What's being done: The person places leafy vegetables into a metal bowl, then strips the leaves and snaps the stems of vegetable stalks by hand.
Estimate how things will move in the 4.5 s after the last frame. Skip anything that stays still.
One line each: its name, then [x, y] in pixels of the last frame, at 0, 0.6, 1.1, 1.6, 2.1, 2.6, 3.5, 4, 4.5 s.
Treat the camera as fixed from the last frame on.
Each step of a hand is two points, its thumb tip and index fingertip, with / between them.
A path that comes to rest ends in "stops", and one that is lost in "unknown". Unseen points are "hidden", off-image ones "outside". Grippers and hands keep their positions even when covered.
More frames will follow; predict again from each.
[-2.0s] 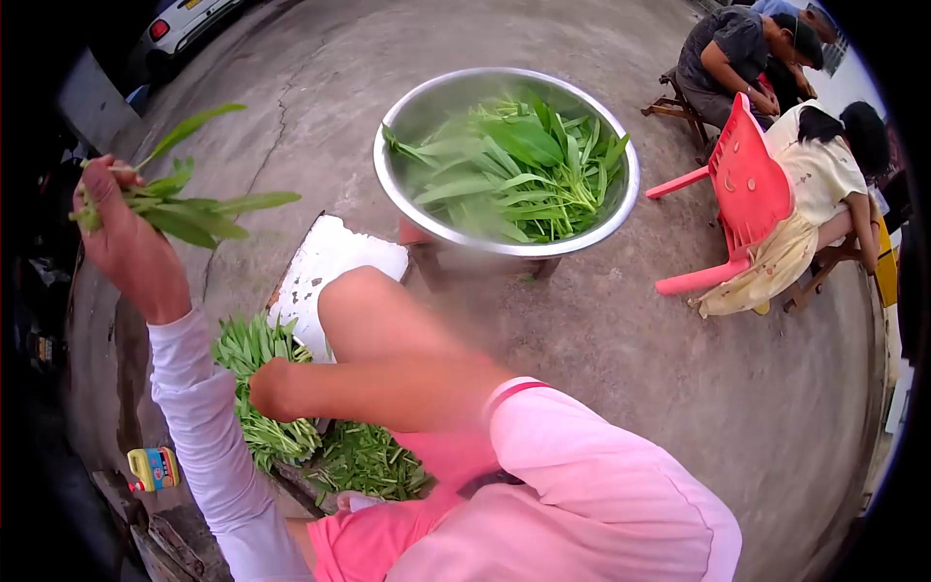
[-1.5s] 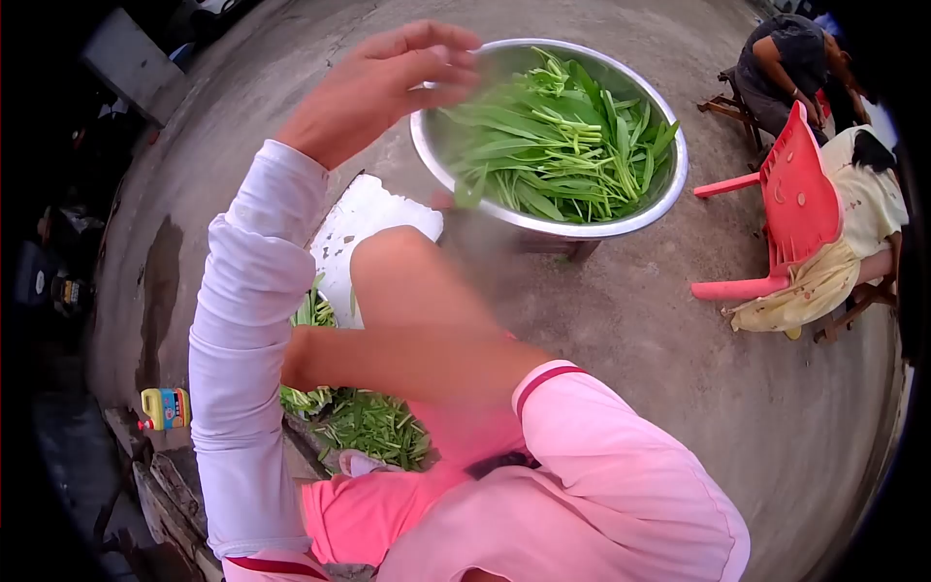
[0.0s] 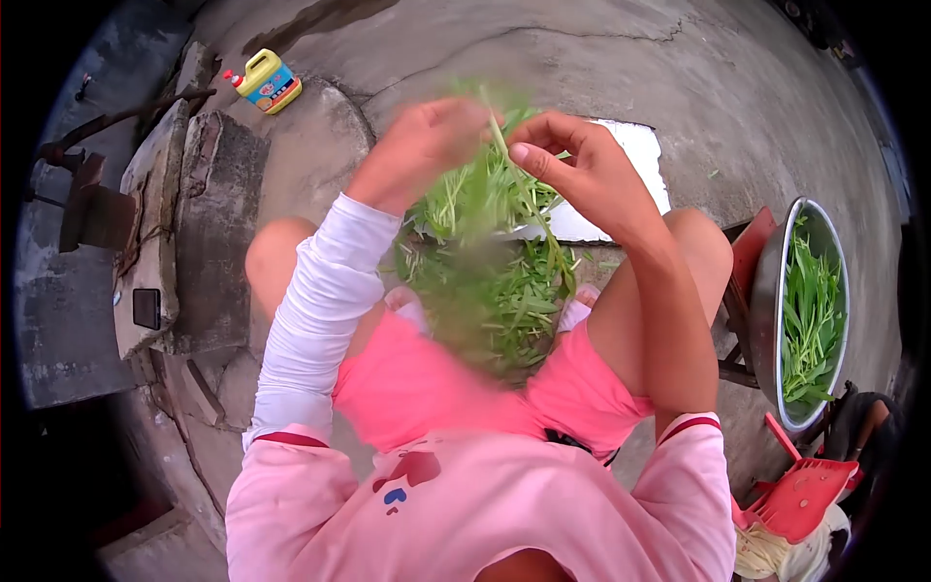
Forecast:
leafy vegetable stalk: [512, 163] [518, 185] [524, 181] [531, 182] [532, 196] [566, 171] [542, 191] [547, 189] [515, 195]
left hand: [482, 109]/[498, 121] [470, 119]/[495, 119] [481, 125]/[500, 123] [476, 119]/[496, 119] [470, 116]/[493, 112] [489, 224]/[503, 213] [533, 163]/[537, 188] [535, 173]/[539, 193] [464, 97]/[481, 99]
right hand: [520, 152]/[518, 145] [506, 159]/[493, 163] [520, 156]/[504, 165] [518, 157]/[505, 163] [521, 160]/[498, 168] [587, 101]/[574, 96] [538, 141]/[525, 154] [555, 130]/[532, 136] [504, 170]/[500, 174]

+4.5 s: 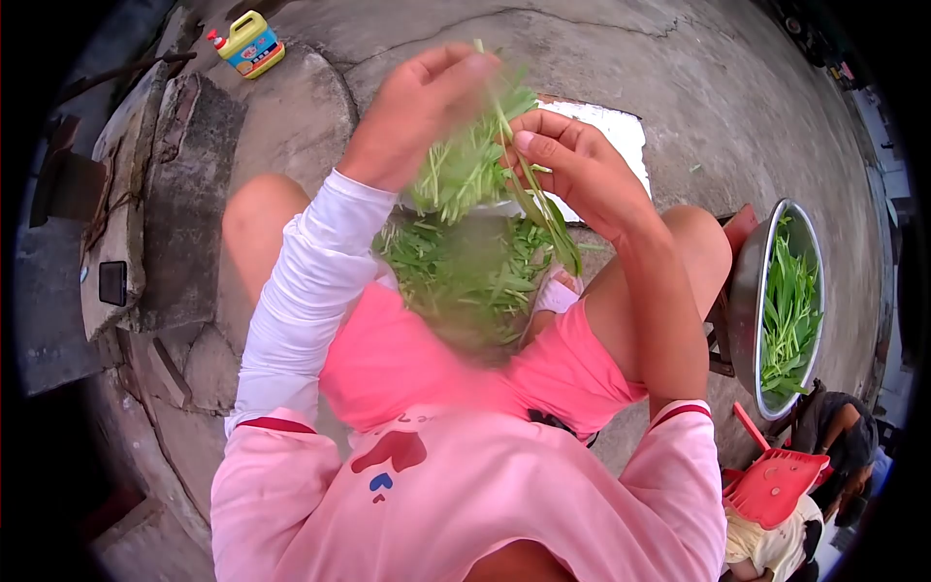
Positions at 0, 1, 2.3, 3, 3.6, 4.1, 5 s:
leafy vegetable stalk: [524, 163] [575, 171] [554, 145] [557, 131] [550, 128] [580, 116] [565, 110]
left hand: [482, 58]/[498, 63] [547, 138]/[547, 148] [535, 128]/[528, 135] [542, 140]/[533, 135] [540, 136]/[536, 144] [538, 146]/[533, 162] [534, 119]/[529, 128]
right hand: [516, 136]/[507, 141] [613, 87]/[582, 81] [567, 104]/[545, 102] [568, 99]/[551, 95] [557, 118]/[544, 100] [586, 99]/[580, 86] [581, 97]/[566, 79]

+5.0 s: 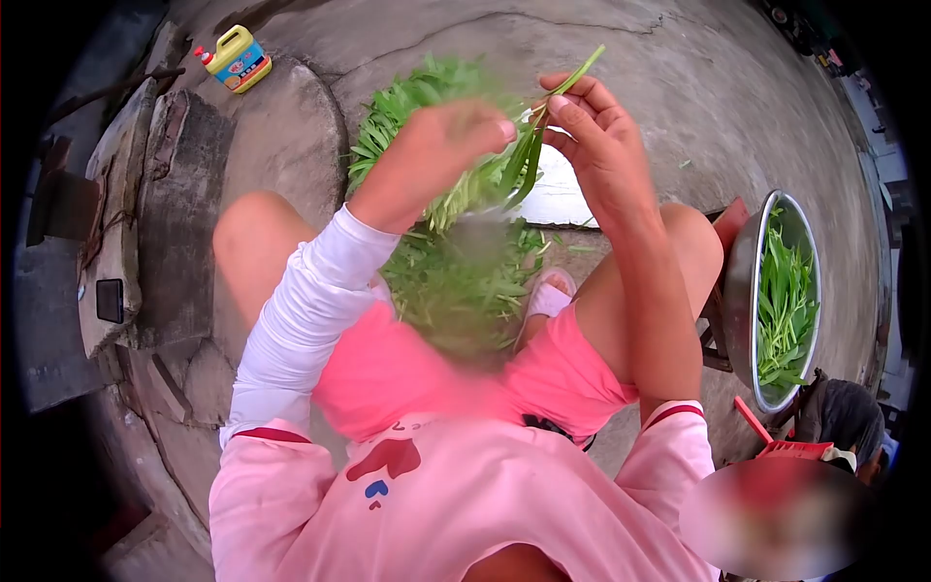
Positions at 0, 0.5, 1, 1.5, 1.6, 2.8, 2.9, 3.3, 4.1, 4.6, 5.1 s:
left hand: [509, 125]/[506, 134] [518, 172]/[534, 138] [475, 90]/[475, 87] [469, 92]/[459, 87] [459, 85]/[451, 82] [496, 123]/[488, 111] [493, 118]/[480, 113] [500, 135]/[497, 130] [488, 127]/[480, 137] [501, 120]/[501, 121] [495, 110]/[505, 112]
right hand: [557, 100]/[542, 82] [566, 98]/[548, 84] [562, 100]/[551, 92] [572, 97]/[564, 88] [568, 96]/[562, 86] [541, 106]/[533, 95] [537, 108]/[530, 97] [544, 109]/[535, 99] [514, 135]/[515, 113] [530, 128]/[523, 110] [528, 125]/[519, 109]

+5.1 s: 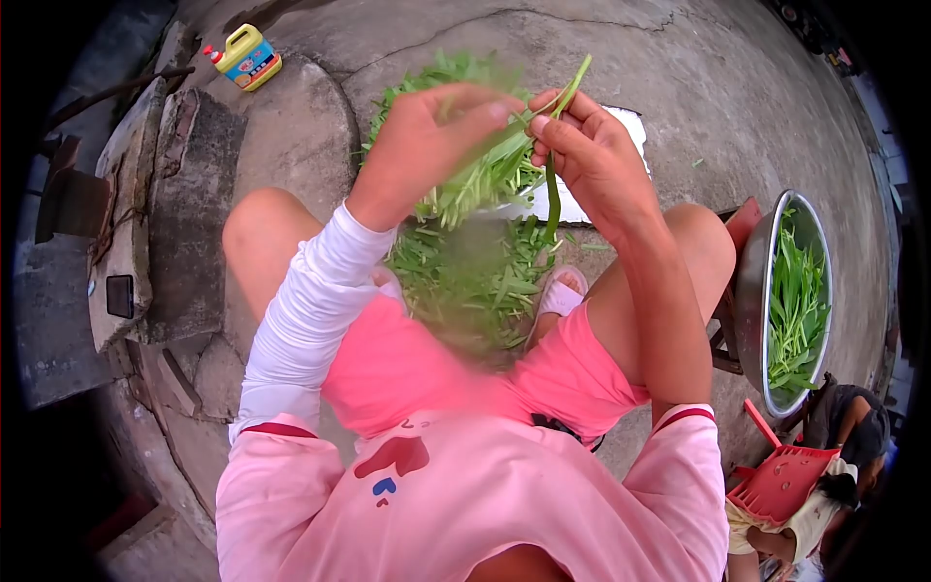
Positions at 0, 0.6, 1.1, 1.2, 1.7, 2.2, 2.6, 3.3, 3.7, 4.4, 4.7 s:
leafy vegetable stalk: [553, 116] [556, 122] [560, 120] [559, 119] [555, 125] [553, 123] [558, 118] [578, 106] [572, 106] [532, 142] [550, 125]
left hand: [503, 107]/[514, 109] [500, 106]/[503, 113] [498, 100]/[503, 111] [496, 101]/[502, 112] [498, 110]/[500, 118] [493, 101]/[496, 111] [504, 103]/[507, 111] [517, 162]/[523, 149] [530, 174]/[540, 163] [472, 83]/[464, 97] [397, 36]/[419, 52]
right hand: [537, 122]/[529, 106] [522, 128]/[524, 108] [531, 122]/[529, 104] [528, 122]/[526, 105] [527, 132]/[523, 113] [530, 139]/[520, 107] [537, 131]/[530, 101] [562, 106]/[556, 88] [563, 104]/[548, 94] [528, 125]/[517, 131] [544, 116]/[527, 115]

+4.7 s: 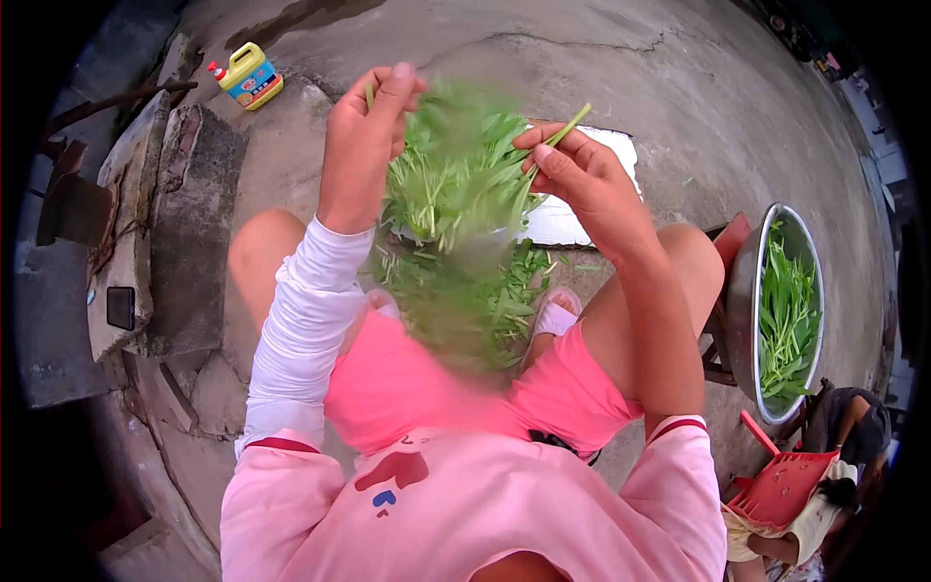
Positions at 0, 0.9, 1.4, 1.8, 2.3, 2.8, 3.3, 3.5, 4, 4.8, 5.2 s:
leafy vegetable stalk: hidden hidden [496, 83] [511, 153] [536, 196] [545, 197] [535, 200] [544, 209] [558, 224] [533, 234] [551, 246]
left hand: [403, 68]/[422, 84] [431, 206]/[417, 194] [440, 114]/[440, 122] [460, 104]/[477, 116] [496, 137]/[493, 145] [495, 140]/[501, 155] [482, 140]/[479, 143] [472, 127]/[476, 135] [516, 153]/[515, 144] [544, 173]/[535, 169] [529, 164]/[536, 184]
right hand: [538, 146]/[522, 145] [597, 155]/[596, 149] [578, 151]/[579, 130] [523, 165]/[516, 157] [522, 156]/[519, 159] [530, 151]/[516, 153] [512, 170]/[511, 173] [522, 159]/[512, 165] [548, 145]/[534, 152] [552, 131]/[548, 128] [555, 131]/[547, 132]

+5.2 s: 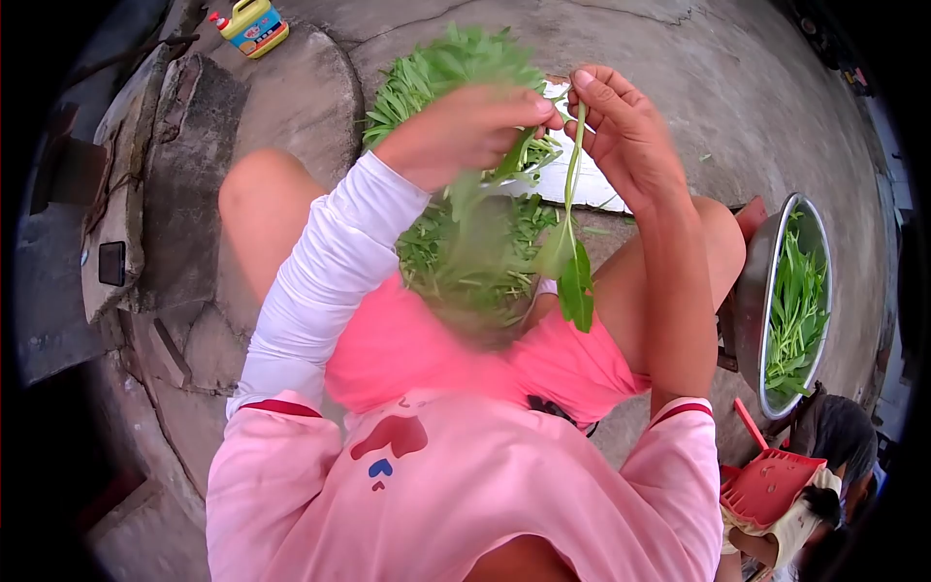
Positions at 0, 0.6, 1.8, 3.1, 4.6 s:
leafy vegetable stalk: [570, 196] [585, 179] [598, 181] [579, 133] hidden
left hand: [553, 104]/[558, 128] [562, 130]/[561, 144] [570, 148]/[577, 183] [562, 110]/[557, 120] [566, 120]/[558, 128]
right hand: [584, 74]/[573, 76] [612, 66]/[597, 68] [627, 64]/[627, 66] [635, 63]/[617, 55] [581, 79]/[576, 93]

